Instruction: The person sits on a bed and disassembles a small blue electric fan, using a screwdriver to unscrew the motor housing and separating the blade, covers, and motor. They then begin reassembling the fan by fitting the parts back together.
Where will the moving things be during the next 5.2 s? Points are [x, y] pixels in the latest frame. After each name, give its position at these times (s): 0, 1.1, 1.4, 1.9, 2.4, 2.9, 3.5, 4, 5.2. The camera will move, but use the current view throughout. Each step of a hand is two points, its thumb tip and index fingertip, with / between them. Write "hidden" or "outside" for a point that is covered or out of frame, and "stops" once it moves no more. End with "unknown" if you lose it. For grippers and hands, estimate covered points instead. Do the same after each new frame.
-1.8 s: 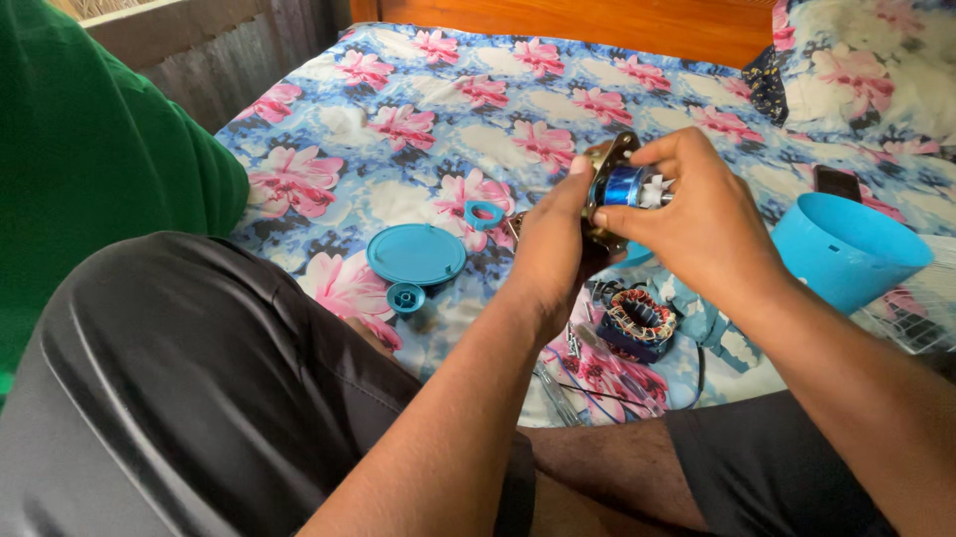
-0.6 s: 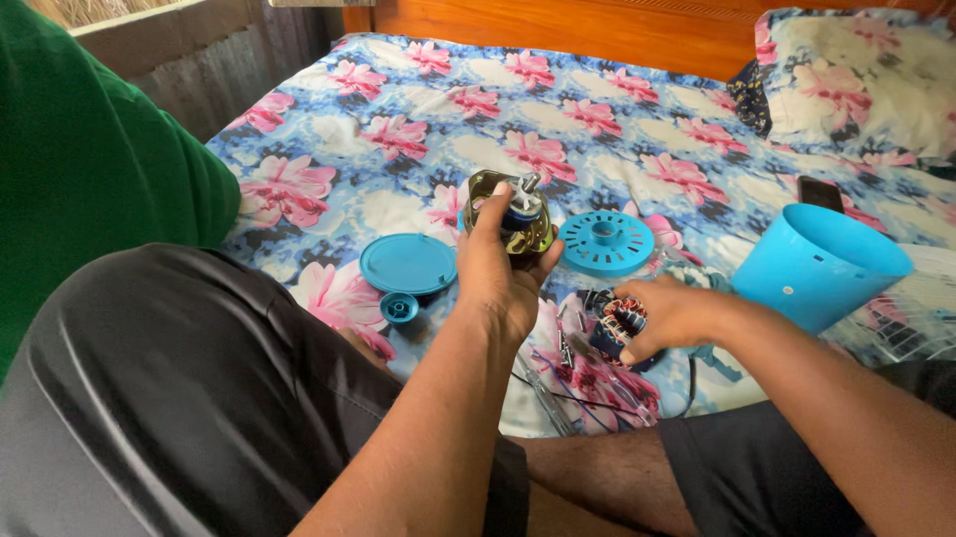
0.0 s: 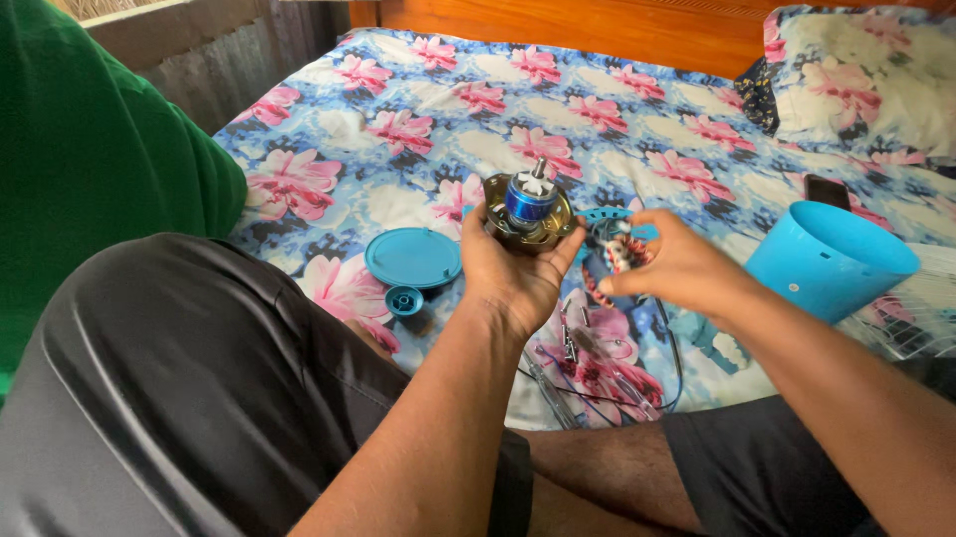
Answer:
blue rotor with brass end cover: [529, 207] [517, 211] [526, 209] [527, 207] [533, 210] [566, 226] [570, 236] [553, 233] [599, 246]
stator with copper coils and cable: [621, 261] [694, 197] [707, 179] [706, 180] [665, 212] [636, 212] [619, 226] [645, 213] [659, 277]
left hand: [486, 199]/[545, 192] [474, 202]/[532, 198] [483, 199]/[540, 197] [482, 194]/[541, 193] [494, 193]/[543, 196] [544, 197]/[570, 207] [554, 203]/[581, 214] [522, 205]/[562, 219] [580, 211]/[620, 213]
right hand: [601, 287]/[627, 229] [726, 183]/[678, 161] [779, 155]/[690, 146] [738, 137]/[666, 157] [698, 167]/[653, 175] [653, 183]/[629, 179] [637, 194]/[617, 194] [679, 158]/[646, 178] [669, 241]/[640, 197]

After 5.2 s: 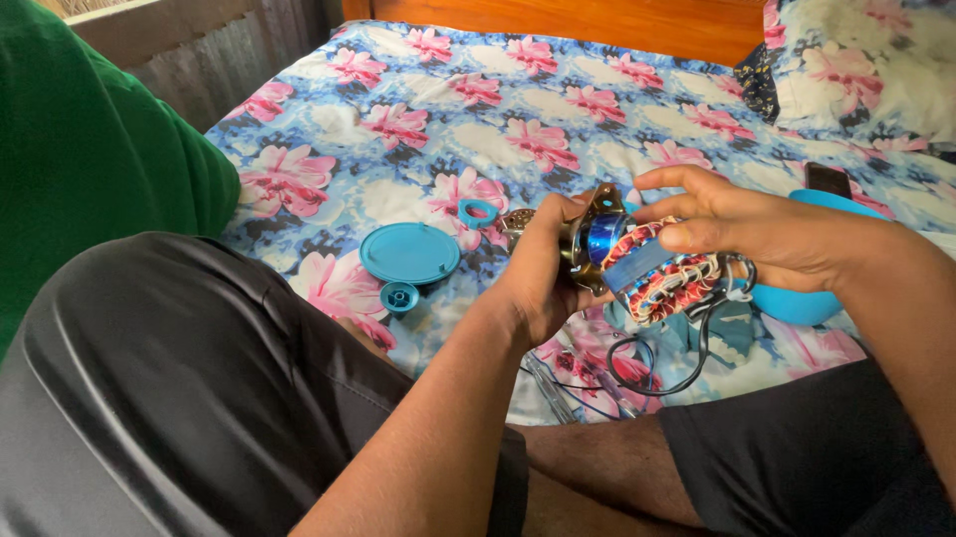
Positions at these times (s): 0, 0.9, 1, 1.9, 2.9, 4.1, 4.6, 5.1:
blue rotor with brass end cover: [596, 239] [573, 280] [573, 280] [576, 265] [595, 281] [545, 236] [546, 246] [582, 268]
stator with copper coils and cable: [657, 270] [588, 245] [589, 244] [603, 244] [625, 239] [575, 214] [553, 207] [599, 215]
left hand: [577, 204]/[618, 205] [544, 227]/[606, 225] [542, 224]/[606, 221] [567, 203]/[609, 224] [574, 216]/[642, 264] [546, 194]/[559, 196] [506, 179]/[563, 183] [546, 186]/[610, 195]
right hand: [668, 233]/[638, 189] [625, 251]/[620, 195] [615, 268]/[615, 189] [598, 228]/[595, 250] [661, 272]/[627, 176] [655, 177]/[639, 148] [621, 187]/[631, 192] [592, 253]/[602, 164]

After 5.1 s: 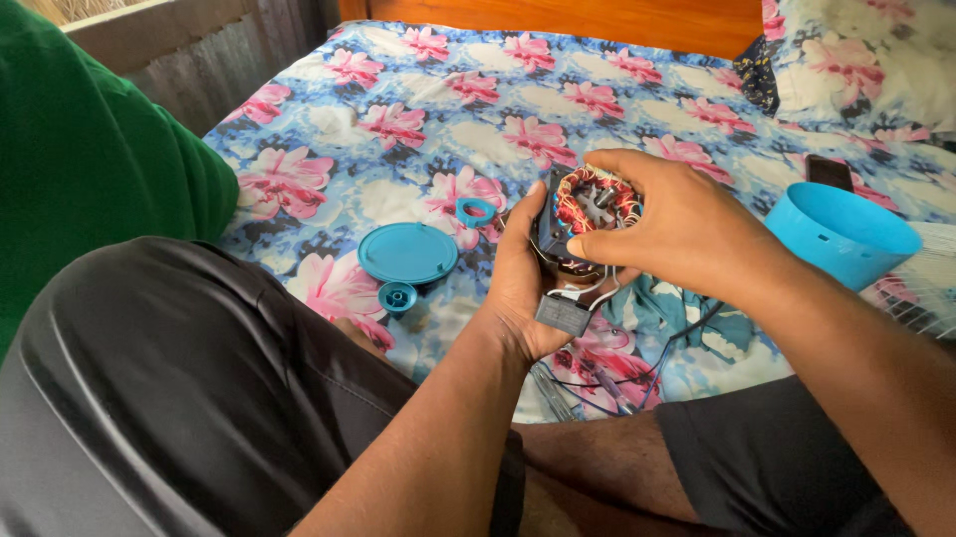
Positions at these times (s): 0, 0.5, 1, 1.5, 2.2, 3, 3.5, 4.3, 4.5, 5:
blue rotor with brass end cover: [574, 267] [563, 272] [583, 282] [573, 278] [540, 268] [530, 258] [507, 238] [556, 263] [548, 251] [545, 261]
stator with copper coils and cable: [589, 213] [577, 222] [598, 236] [581, 233] [542, 223] [533, 213] [506, 191] [572, 237] [566, 238] [560, 250]
vented brass motor end cover: [515, 224] [515, 224] [515, 224] [509, 220] [672, 126] [763, 250] [772, 180] [612, 212] [612, 219] [601, 230]
left hand: [535, 185]/[600, 193] [532, 191]/[590, 197] [559, 198]/[614, 212] [535, 201]/[591, 205] [489, 204]/[558, 200] [479, 194]/[534, 190] [447, 179]/[499, 157] [541, 190]/[602, 209] [526, 189]/[601, 209] [540, 192]/[594, 224]
right hand: [582, 252]/[591, 162] [570, 257]/[576, 158] [597, 155]/[593, 159] [509, 231]/[511, 211] [720, 117]/[663, 111] [881, 256]/[685, 168] [771, 202]/[748, 137] [632, 274]/[596, 153] [626, 275]/[593, 167] [611, 288]/[575, 181]

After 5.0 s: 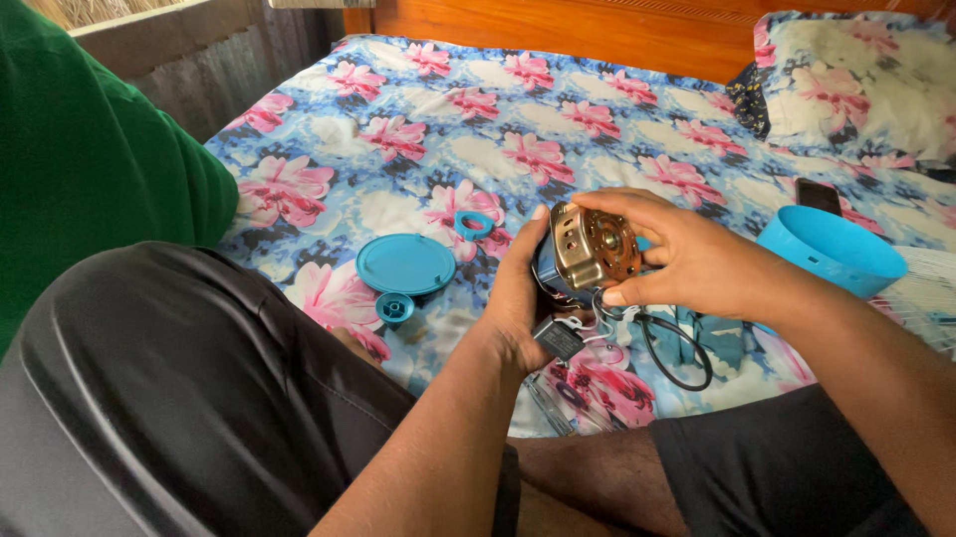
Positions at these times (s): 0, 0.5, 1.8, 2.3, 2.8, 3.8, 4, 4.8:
blue rotor with brass end cover: [541, 274] hidden hidden hidden [484, 207] [499, 246] [496, 247] hidden
stator with copper coils and cable: [556, 264] [560, 271] [548, 234] [531, 227] [498, 216] [519, 253] [520, 256] [467, 214]
vented brass motor end cover: [596, 246] [593, 246] [594, 227] [556, 250] [532, 231] [534, 275] [533, 282] [504, 220]
left hand: [537, 207]/[590, 239] [544, 203]/[594, 234] [535, 178]/[598, 213] [576, 248]/[536, 209] [544, 238]/[478, 201] [561, 291]/[499, 247] [555, 292]/[495, 247] [504, 192]/[459, 214]
right hand: [605, 302]/[571, 197] [600, 299]/[573, 189] [631, 231]/[594, 229] [589, 270]/[570, 232] [570, 359]/[573, 351] [557, 275]/[553, 263] [545, 281]/[537, 264] [532, 324]/[527, 311]

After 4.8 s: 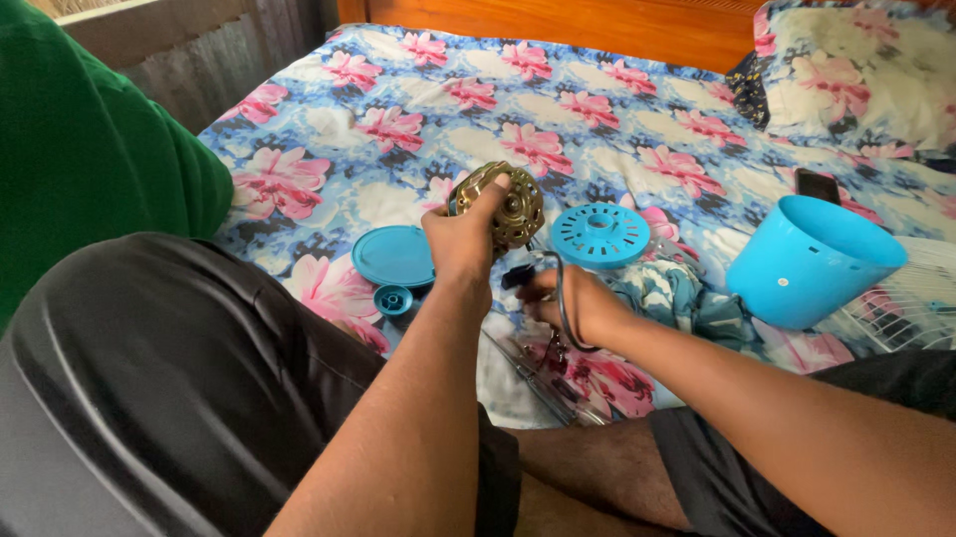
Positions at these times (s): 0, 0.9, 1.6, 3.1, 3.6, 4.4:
blue rotor with brass end cover: hidden hidden [451, 238] [494, 241] stops
stator with copper coils and cable: [466, 201] [510, 238] [487, 247] [507, 257] stops
vented brass motor end cover: [503, 206] [528, 264] [504, 270] [513, 290] stops
small silver screw: hidden [567, 269] [531, 242] [538, 268] [535, 282] [529, 245]
left hand: [503, 178]/[458, 201] [543, 267]/[489, 235] [521, 281]/[459, 224] [522, 273]/[500, 244] [524, 272]/[490, 232] [528, 280]/[491, 241]
right hand: [531, 313]/[527, 299] [589, 233]/[587, 231] [554, 244]/[550, 241] [549, 266]/[547, 263] [550, 291]/[537, 280] [537, 237]/[534, 233]

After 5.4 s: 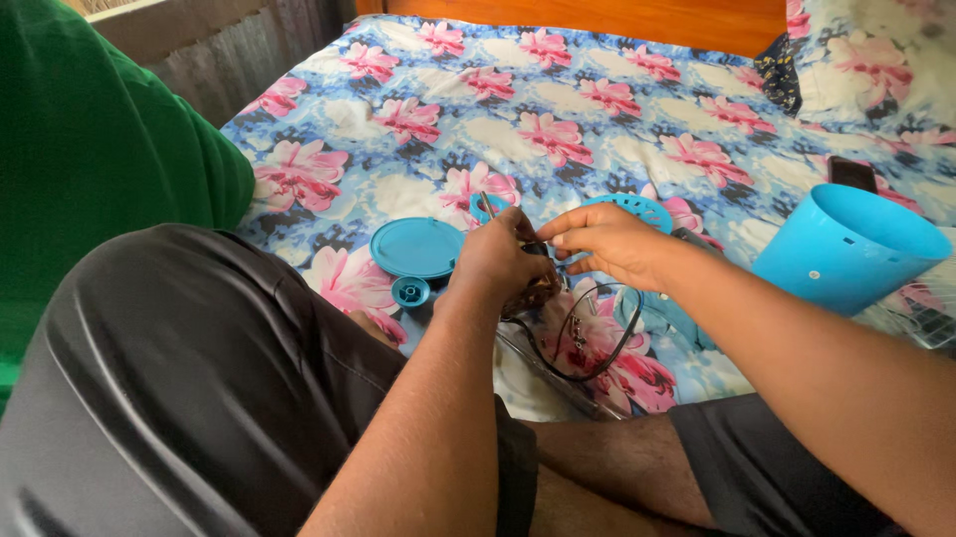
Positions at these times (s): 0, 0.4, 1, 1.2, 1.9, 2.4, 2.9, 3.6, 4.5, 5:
clear-handled screwdriver: [560, 383] [560, 383] [590, 373] [598, 370] [584, 272] stops
left hand: [547, 269]/[525, 238] [540, 264]/[517, 235] [539, 243]/[515, 226] [536, 242]/[517, 226] [533, 228]/[522, 225] [533, 229]/[519, 221] [533, 230]/[518, 225] [534, 231]/[520, 224] [541, 243]/[520, 225] [537, 242]/[517, 225]
right hand: [559, 241]/[541, 239] [574, 289]/[562, 290] [594, 386]/[584, 361] [644, 344]/[620, 342] [603, 296]/[602, 280] [608, 305]/[608, 285] [603, 306]/[606, 285] [609, 291]/[604, 284] stops

